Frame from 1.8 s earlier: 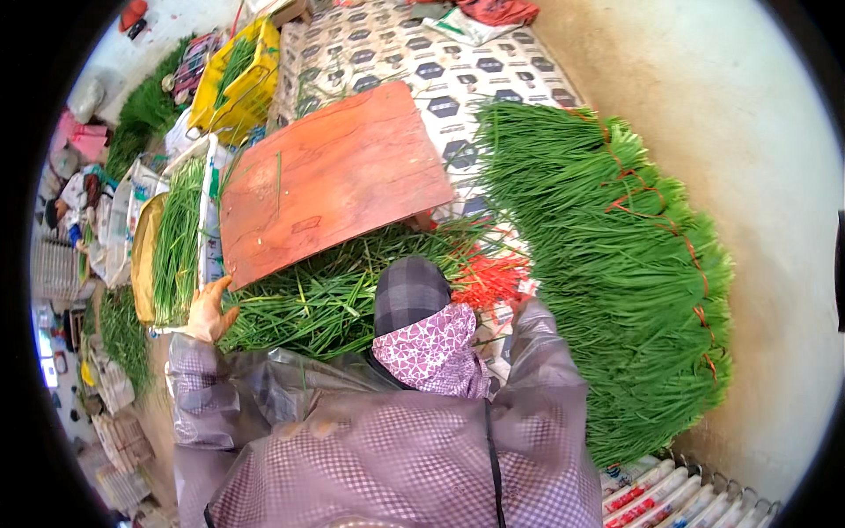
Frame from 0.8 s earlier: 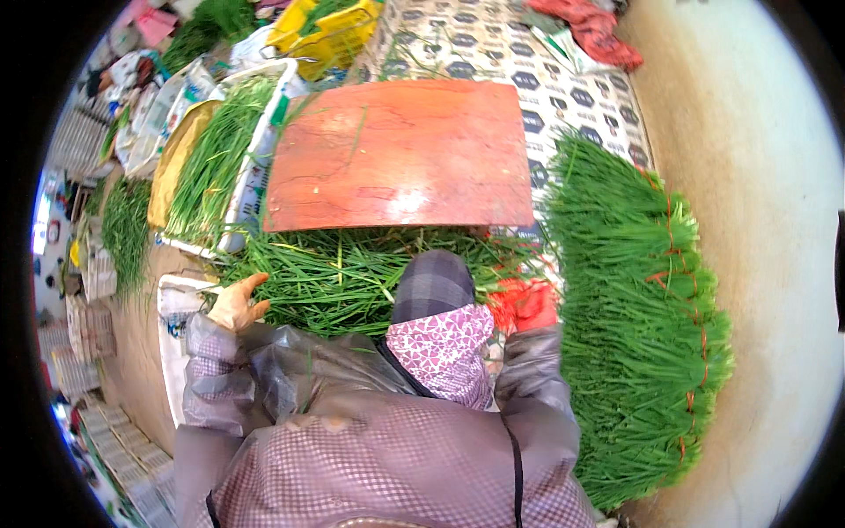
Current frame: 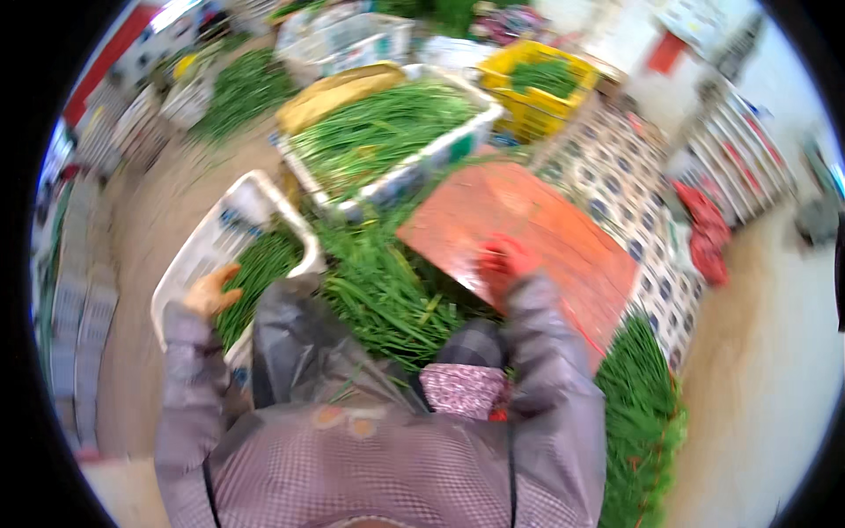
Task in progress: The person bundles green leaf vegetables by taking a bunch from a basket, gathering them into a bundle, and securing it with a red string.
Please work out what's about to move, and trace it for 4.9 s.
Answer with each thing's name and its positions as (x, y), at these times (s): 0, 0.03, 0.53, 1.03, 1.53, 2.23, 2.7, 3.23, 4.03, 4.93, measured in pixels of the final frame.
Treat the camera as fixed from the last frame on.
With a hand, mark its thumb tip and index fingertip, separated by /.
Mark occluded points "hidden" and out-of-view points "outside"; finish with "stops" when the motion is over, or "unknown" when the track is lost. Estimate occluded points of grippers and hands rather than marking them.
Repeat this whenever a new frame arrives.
loose bunch of green chives: (261, 284) (261, 284) (261, 284) (261, 284) (261, 316) (267, 317) (275, 327) (264, 326) (258, 349) (257, 333)
left hand: (236, 295)/(235, 266) (236, 298)/(234, 271) (268, 340)/(257, 315) (217, 343)/(202, 333) (233, 345)/(220, 337) (259, 365)/(252, 357) (231, 336)/(230, 343) (234, 357)/(233, 364) (242, 350)/(253, 354) (237, 327)/(250, 326)
right hand: (500, 242)/(496, 236) (505, 242)/(500, 239) (358, 255)/(349, 246) (299, 283)/(290, 273) (296, 284)/(290, 273) (265, 312)/(247, 306) (277, 349)/(258, 346) (265, 345)/(252, 348) (254, 337)/(238, 334) (243, 310)/(237, 306)

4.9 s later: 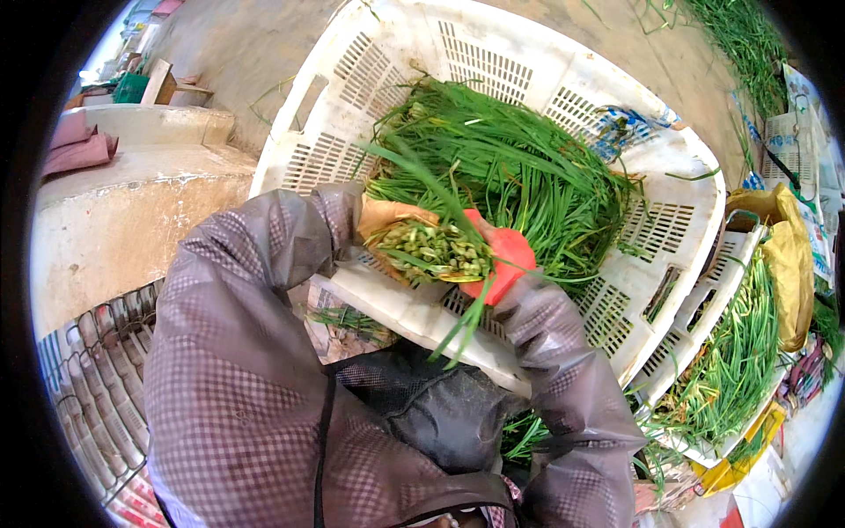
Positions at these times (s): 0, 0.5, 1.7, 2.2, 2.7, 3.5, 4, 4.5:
loose bunch of green chives: (436, 248) (442, 270) (524, 238) (577, 293) (565, 465) outside (517, 521) outside
left hand: (426, 228)/(441, 238) (422, 264)/(440, 263) (498, 253)/(525, 219) (531, 314)/(567, 228) (509, 464)/(531, 496) outside outside outside
right hand: (463, 264)/(465, 216) (455, 280)/(452, 215) (505, 261)/(530, 192) (601, 303)/(625, 267) outside outside outside/(525, 510) outside

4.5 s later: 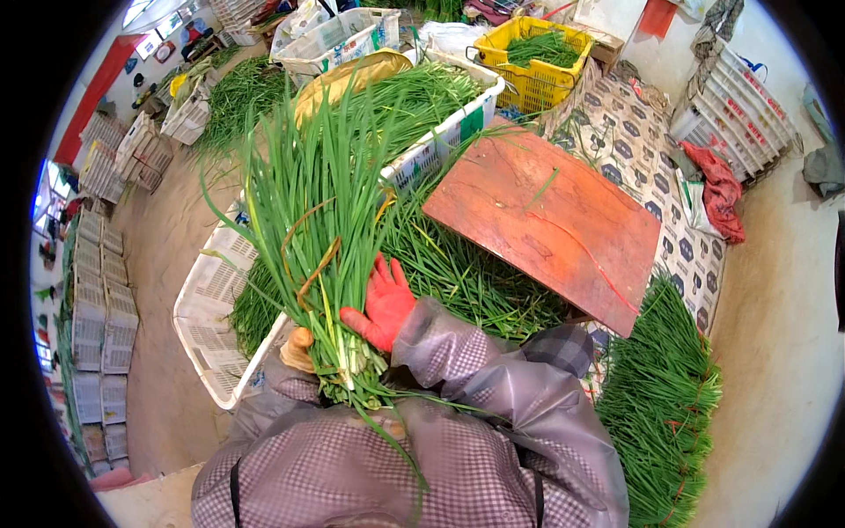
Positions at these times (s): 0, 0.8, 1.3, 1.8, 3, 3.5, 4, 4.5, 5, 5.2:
loose bunch of green chives: (321, 251) (323, 228) (311, 169) (544, 53) (358, 253) (303, 283) (307, 274) stops
left hand: (309, 333)/(343, 296) (351, 334)/(350, 288) (335, 269)/(313, 217) (527, 140)/(529, 84) (349, 249)/(373, 192) (249, 243)/(253, 226) (243, 247)/(243, 240) (237, 254)/(244, 251) (238, 258)/(246, 254) (236, 263)/(246, 258)
right hand: (344, 317)/(349, 264) (321, 319)/(354, 237) (359, 259)/(306, 222) (514, 146)/(513, 94) (359, 264)/(344, 239) (411, 321)/(405, 290) (418, 274)/(428, 265) (400, 263)/(407, 260) (395, 281)/(401, 274) (431, 285)/(439, 280)

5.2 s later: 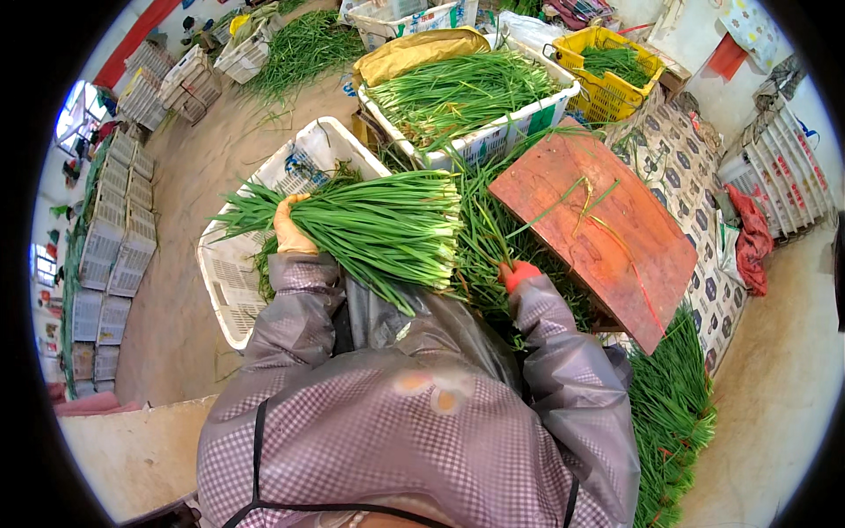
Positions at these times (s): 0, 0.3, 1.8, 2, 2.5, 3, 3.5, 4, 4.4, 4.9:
loose bunch of green chives: (363, 227) (368, 226) (362, 222) (362, 224) (367, 220) (368, 223) (357, 235) (360, 242) (354, 248) (361, 252)
right hand: (485, 262)/(492, 259) (471, 254)/(468, 244) (514, 270)/(517, 271) (489, 290)/(497, 283) (420, 279)/(419, 269) (457, 270)/(462, 258) (443, 253)/(443, 248) (486, 280)/(484, 285) (451, 263)/(454, 267) (523, 288)/(536, 265)

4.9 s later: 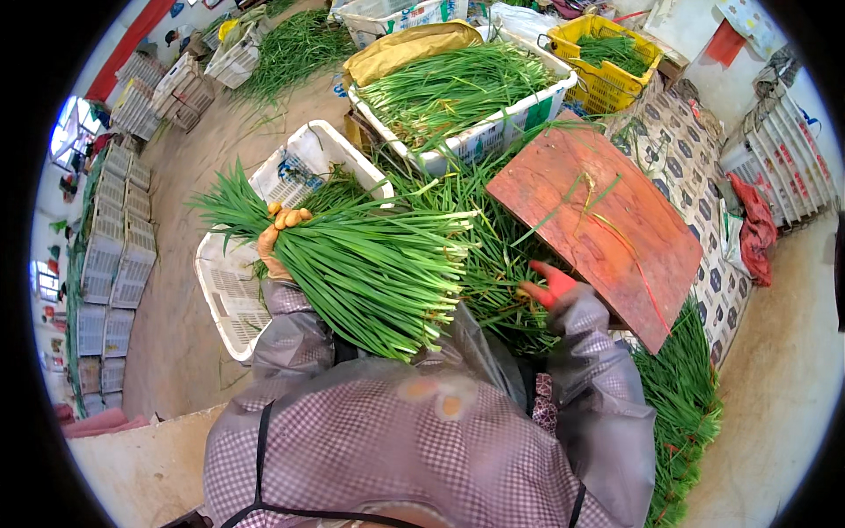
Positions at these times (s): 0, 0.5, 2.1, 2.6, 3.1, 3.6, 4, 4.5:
loose bunch of green chives: (354, 264) (353, 272) (358, 278) (361, 268) (356, 261) (360, 248) (358, 244) (359, 239)
left hand: (270, 230)/(277, 207) (277, 242)/(280, 214) (286, 238)/(289, 212) (283, 226)/(290, 202) (278, 210)/(285, 190) (291, 199)/(295, 188) stops
right hand: (524, 292)/(537, 266) (494, 293)/(495, 292) (517, 276)/(512, 274) (510, 261)/(507, 267) (485, 260)/(477, 254) (503, 241)/(493, 240) (441, 259)/(437, 254) (477, 286)/(477, 279)

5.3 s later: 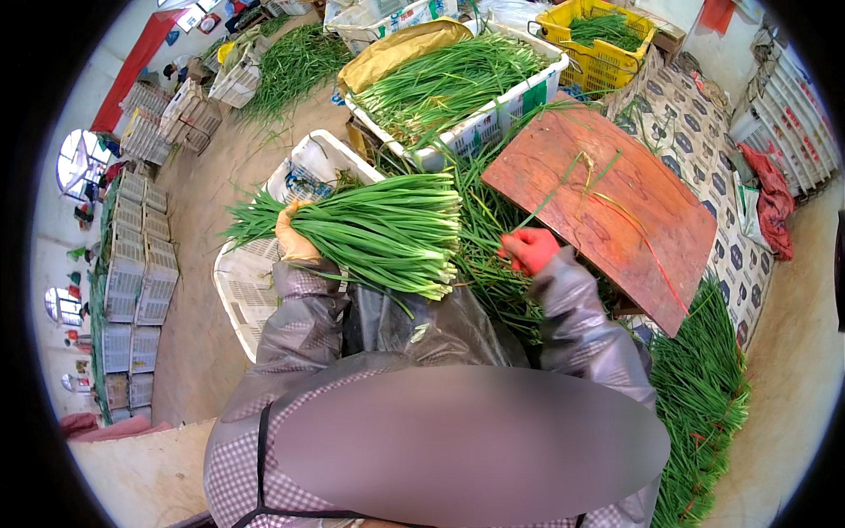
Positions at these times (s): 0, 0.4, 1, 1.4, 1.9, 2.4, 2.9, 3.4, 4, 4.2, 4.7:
loose bunch of green chives: (363, 232) (361, 231) (364, 230) (364, 228) (365, 225) (370, 226) (363, 235) (351, 263) (358, 274) stops
left hand: (290, 207)/(298, 204) (294, 206)/(303, 203) (295, 211)/(306, 210) (297, 218)/(308, 214) (298, 222)/(311, 214) (297, 222)/(309, 216) (287, 227)/(295, 220) (272, 232)/(278, 217) (276, 238)/(282, 216) (263, 240)/(267, 217) (272, 237)/(278, 214)
right hand: (508, 248)/(510, 254) (441, 253)/(442, 245) (447, 265)/(459, 266) (497, 284)/(502, 256) (477, 256)/(470, 256) (483, 265)/(485, 264) (478, 275)/(478, 276) (492, 265)/(489, 264) (483, 278)/(482, 285) (487, 269)/(486, 268) (516, 281)/(515, 273)

